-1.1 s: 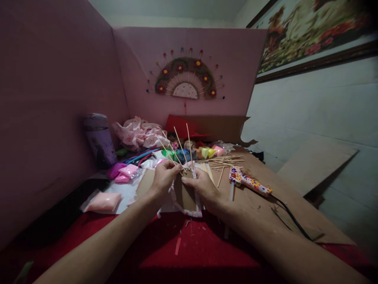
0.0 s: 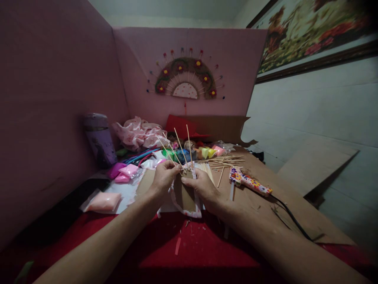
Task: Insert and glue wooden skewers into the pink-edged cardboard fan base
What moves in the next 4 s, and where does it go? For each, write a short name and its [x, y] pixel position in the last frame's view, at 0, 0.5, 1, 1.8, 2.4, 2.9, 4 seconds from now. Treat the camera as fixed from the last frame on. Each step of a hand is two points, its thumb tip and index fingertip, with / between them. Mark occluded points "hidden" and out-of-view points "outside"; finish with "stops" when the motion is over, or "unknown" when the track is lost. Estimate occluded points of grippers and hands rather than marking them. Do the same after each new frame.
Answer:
pink-edged cardboard fan base with skewers: [187, 194] [186, 195] [186, 193] [187, 189] [187, 188] stops
left hand: [184, 166]/[180, 170] [183, 167]/[179, 170] [183, 166]/[179, 169] [182, 157]/[180, 165] [184, 162]/[179, 165] [184, 160]/[180, 163] [187, 163]/[182, 162]
right hand: [181, 180]/[182, 174] [180, 180]/[182, 175] [180, 177]/[181, 174] [181, 177]/[183, 170] [182, 175]/[183, 168] [182, 175]/[184, 168] [184, 173]/[187, 167]

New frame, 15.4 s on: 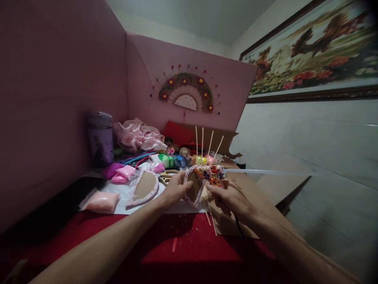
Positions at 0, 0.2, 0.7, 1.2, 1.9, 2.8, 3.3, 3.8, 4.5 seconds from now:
pink-edged cardboard fan base with skewers: [194, 185] [194, 185] [194, 186] [194, 186] [188, 178] [187, 175] [190, 170] [217, 161] [214, 162]
floral hot glue gun: [214, 175] [214, 175] [216, 175] [217, 174] [236, 183] [232, 190] [239, 193] stops
left hand: [197, 183]/[195, 178] [197, 183]/[195, 178] [197, 183]/[195, 179] [198, 182]/[195, 179] [189, 175]/[186, 175] [188, 173]/[185, 174] [190, 168]/[187, 170] [185, 179]/[188, 179] unknown
right hand: [206, 184]/[214, 194] [206, 183]/[214, 194] [209, 183]/[219, 196] [209, 182]/[219, 195] [231, 185]/[231, 185] [236, 195]/[230, 185] [189, 165]/[189, 169] [217, 157]/[217, 159] [214, 157]/[217, 165]

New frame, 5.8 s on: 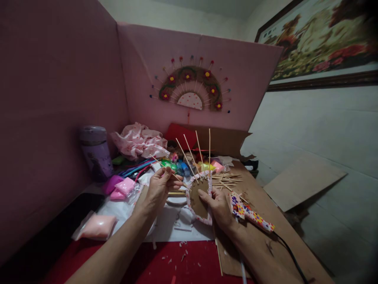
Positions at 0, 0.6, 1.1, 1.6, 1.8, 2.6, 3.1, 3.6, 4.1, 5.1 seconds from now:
left hand: [175, 168]/[174, 173] [182, 174]/[177, 175] [182, 176]/[178, 178] [186, 177]/[180, 181] stops

